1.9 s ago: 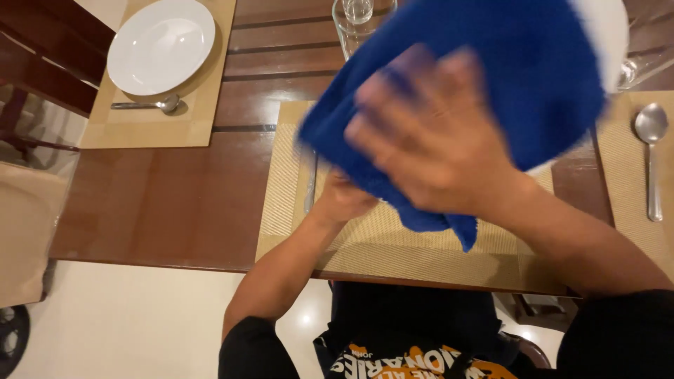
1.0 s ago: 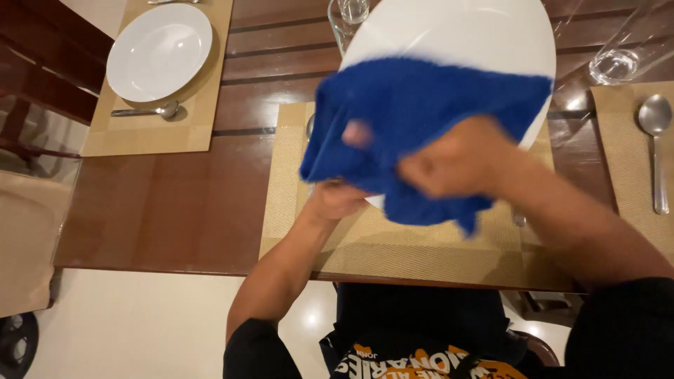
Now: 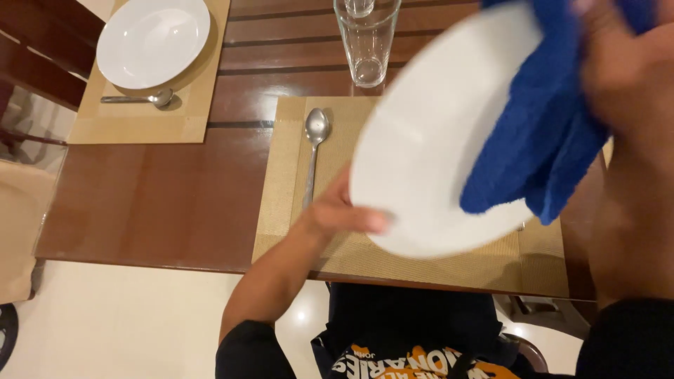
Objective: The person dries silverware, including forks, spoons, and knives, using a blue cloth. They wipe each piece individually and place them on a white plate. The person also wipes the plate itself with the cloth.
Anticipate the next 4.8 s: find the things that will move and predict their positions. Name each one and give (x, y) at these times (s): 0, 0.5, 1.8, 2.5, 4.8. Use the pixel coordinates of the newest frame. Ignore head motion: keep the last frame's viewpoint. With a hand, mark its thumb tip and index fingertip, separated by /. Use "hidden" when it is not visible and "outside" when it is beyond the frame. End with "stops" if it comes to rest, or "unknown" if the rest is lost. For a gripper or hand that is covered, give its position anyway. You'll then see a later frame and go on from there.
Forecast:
white round plate: (458, 132) (429, 80) (455, 80) (468, 66) (459, 84)
blue cloth: (548, 116) (428, 122) (443, 157) (442, 147) hidden
left hand: (387, 226)/(417, 157) (349, 169)/(365, 115) (357, 177)/(372, 127) (372, 195)/(382, 140) (300, 124)/(288, 73)
right hand: (566, 5)/outside (395, 144)/(366, 118) (373, 199)/(340, 167) (404, 184)/(361, 180) unknown

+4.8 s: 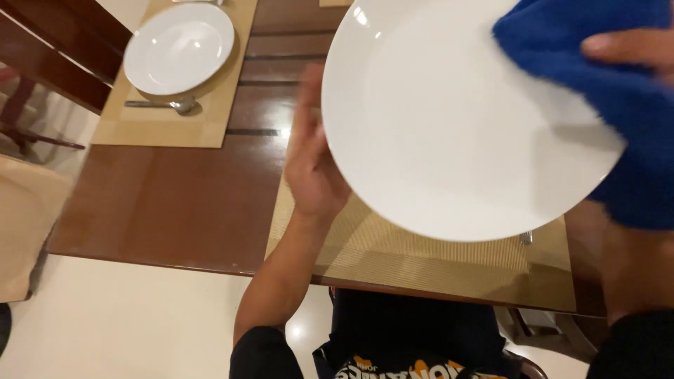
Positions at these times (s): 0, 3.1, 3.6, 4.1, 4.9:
white round plate: (479, 95) (429, 171) stops
blue cloth: hidden hidden (542, 169) (526, 127) (476, 143)
metal fork: (527, 237) (527, 237) (530, 191) (505, 165) (452, 114)
left hand: (325, 126)/(317, 78) (373, 133)/(361, 144) (405, 157)/(403, 138) (500, 172)/(493, 185) (449, 152)/(443, 161)

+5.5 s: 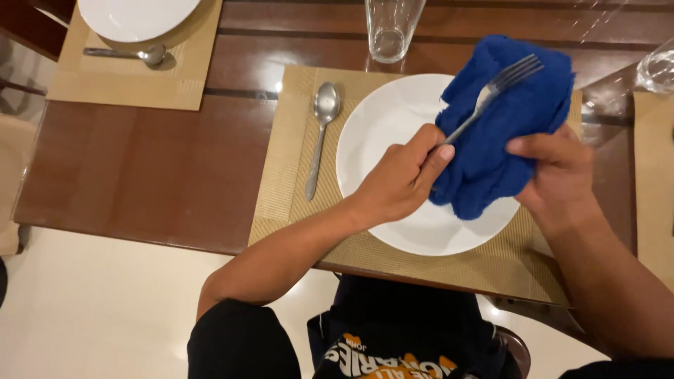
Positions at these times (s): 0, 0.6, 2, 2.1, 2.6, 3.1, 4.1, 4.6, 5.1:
blue cloth: (500, 124) (522, 121) (522, 123) (527, 122) (565, 109) (533, 108) (536, 129) (555, 115) (515, 131)
metal fork: (474, 114) (465, 106) (479, 155) (486, 151) (493, 146) (467, 115) (482, 155) (499, 143) (479, 149)
left hand: (449, 151)/(437, 158) (444, 145)/(436, 157) (460, 170)/(476, 181) (460, 170)/(475, 180) (458, 170)/(479, 172) (444, 149)/(461, 146) (466, 179)/(441, 196) (462, 174)/(444, 190) (462, 170)/(434, 187)
right hand: (512, 144)/(498, 95) (529, 127)/(530, 107) (497, 123)/(502, 100) (501, 122)/(513, 102) (537, 96)/(565, 100) (537, 130)/(532, 111) (519, 115)/(532, 101) (550, 97)/(573, 86) (523, 108)/(527, 93)

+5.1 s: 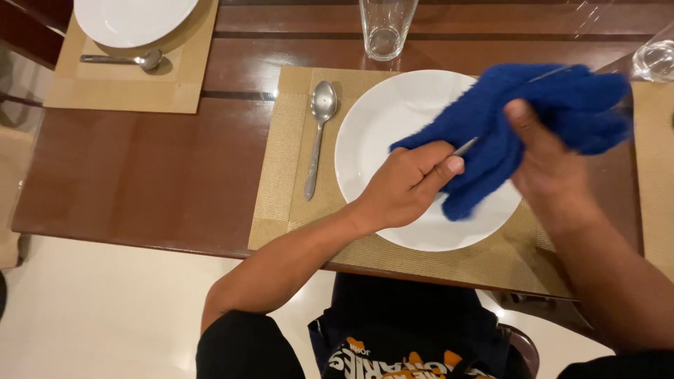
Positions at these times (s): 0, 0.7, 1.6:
blue cloth: (511, 121) (552, 115) (503, 110)
metal fork: (476, 140) (496, 139) (479, 108)
left hand: (460, 160)/(433, 179) (465, 172)/(440, 187) (450, 151)/(456, 166)
right hand: (517, 99)/(521, 84) (538, 84)/(550, 78) (505, 123)/(516, 96)

